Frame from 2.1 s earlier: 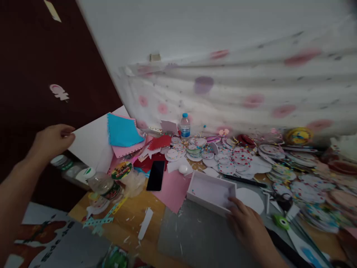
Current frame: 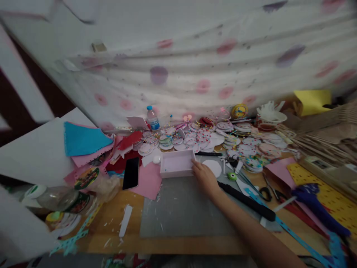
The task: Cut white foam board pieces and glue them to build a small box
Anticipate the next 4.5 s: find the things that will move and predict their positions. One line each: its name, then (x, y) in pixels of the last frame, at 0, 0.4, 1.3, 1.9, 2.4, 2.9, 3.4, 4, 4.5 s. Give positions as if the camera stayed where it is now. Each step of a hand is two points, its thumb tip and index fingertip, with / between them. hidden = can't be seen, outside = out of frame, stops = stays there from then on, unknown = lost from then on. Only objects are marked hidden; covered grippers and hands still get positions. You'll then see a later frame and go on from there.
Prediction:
black utility knife: (247, 201) (234, 189) (246, 193) (270, 197) (268, 170) (254, 195) (245, 198) (242, 200) (245, 203)
white foam board: hidden hidden (185, 188) (205, 199) (190, 172) (175, 189) (174, 197) (180, 195) (197, 217)
right hand: (195, 172)/(190, 171) (240, 195)/(232, 189) (246, 198)/(238, 189) (245, 200)/(248, 187) (242, 170)/(242, 169) (236, 193)/(234, 192) (237, 204)/(230, 189) (234, 202)/(227, 185) (232, 200)/(228, 183)

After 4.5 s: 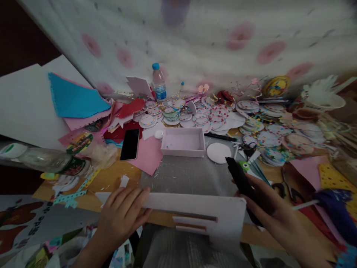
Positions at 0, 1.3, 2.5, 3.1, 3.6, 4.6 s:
black utility knife: (244, 190) (240, 184) (225, 170) (216, 167) (207, 177) (191, 194)
white foam board: (195, 205) (179, 187) (171, 178) (187, 142) (184, 134) (168, 116)
left hand: (146, 202)/(148, 190) (132, 195)/(142, 176) (121, 179)/(140, 155) (162, 176)/(158, 133) (154, 189)/(159, 192) (163, 187)/(160, 195)
right hand: (243, 194)/(240, 174) (243, 191)/(240, 169) (215, 188)/(216, 170) (206, 181)/(214, 168) unknown

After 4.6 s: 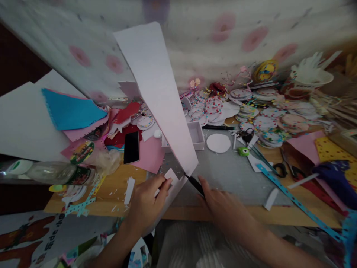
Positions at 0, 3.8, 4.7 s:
black utility knife: (196, 185) hidden (196, 174)
white foam board: (165, 115) (136, 122) (136, 122)

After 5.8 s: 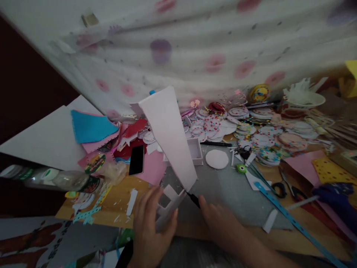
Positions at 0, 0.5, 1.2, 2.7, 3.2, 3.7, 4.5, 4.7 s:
black utility knife: (195, 199) (187, 201) (188, 209) (240, 198) (240, 198) (240, 198) (221, 188) (216, 187)
white foam board: (173, 145) (150, 140) (160, 164) (200, 160) (220, 134) (208, 169) (181, 206) (186, 204)
notched white foam board offcut: hidden hidden hidden hidden (170, 185) (103, 113) (122, 122) (122, 122)
left hand: (170, 208)/(164, 190) (159, 207)/(163, 206) (149, 208)/(152, 207) unknown
right hand: (212, 216)/(198, 201) (194, 208)/(189, 203) (191, 215)/(185, 207) (190, 181)/(186, 178) (194, 182)/(188, 183) (208, 198)/(201, 197) (217, 188)/(214, 180) (216, 193)/(213, 185)

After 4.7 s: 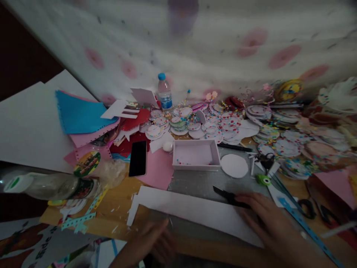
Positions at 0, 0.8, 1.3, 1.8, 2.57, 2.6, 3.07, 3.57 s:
black utility knife: (235, 199) (238, 201) (257, 206) (284, 237) (229, 238) (229, 238) (229, 242) hidden
white foam board: (195, 213) (198, 209) (197, 216) (202, 207) (208, 209) stops
left hand: (167, 216)/(170, 231) (175, 210)/(180, 190) (177, 218)/(173, 208) (192, 212)/(189, 213) (192, 212)/(196, 215) (192, 212)/(196, 214) (193, 208)/(196, 213) (194, 208)/(197, 213)
right hand: (241, 212)/(236, 201) (244, 208)/(246, 201) (254, 209)/(259, 206) (272, 239)/(261, 228) (226, 245)/(220, 232) (226, 245)/(220, 231) (223, 247)/(221, 226) unknown

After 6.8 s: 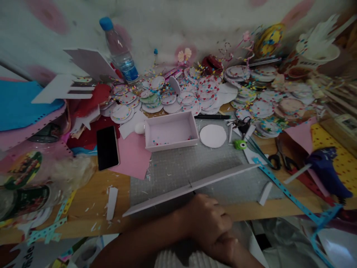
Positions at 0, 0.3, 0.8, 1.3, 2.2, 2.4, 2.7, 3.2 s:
black utility knife: (194, 192) (193, 190) (191, 189) (194, 192) (199, 197) (201, 197) (230, 190) (257, 152)
white foam board: (190, 188) (190, 188) (190, 188) (185, 187) (161, 200) (160, 200) (159, 209) (162, 198)
rectangular white foam board piece: hidden hidden hidden hidden (230, 170) (230, 170) (230, 170) (216, 167)
left hand: (235, 246)/(220, 227) (232, 240)/(219, 225) (225, 234)/(216, 225) (180, 195)/(176, 192) (182, 193)/(179, 200) (178, 193)/(174, 201) (162, 190)/(158, 202) (168, 214)/(163, 200)

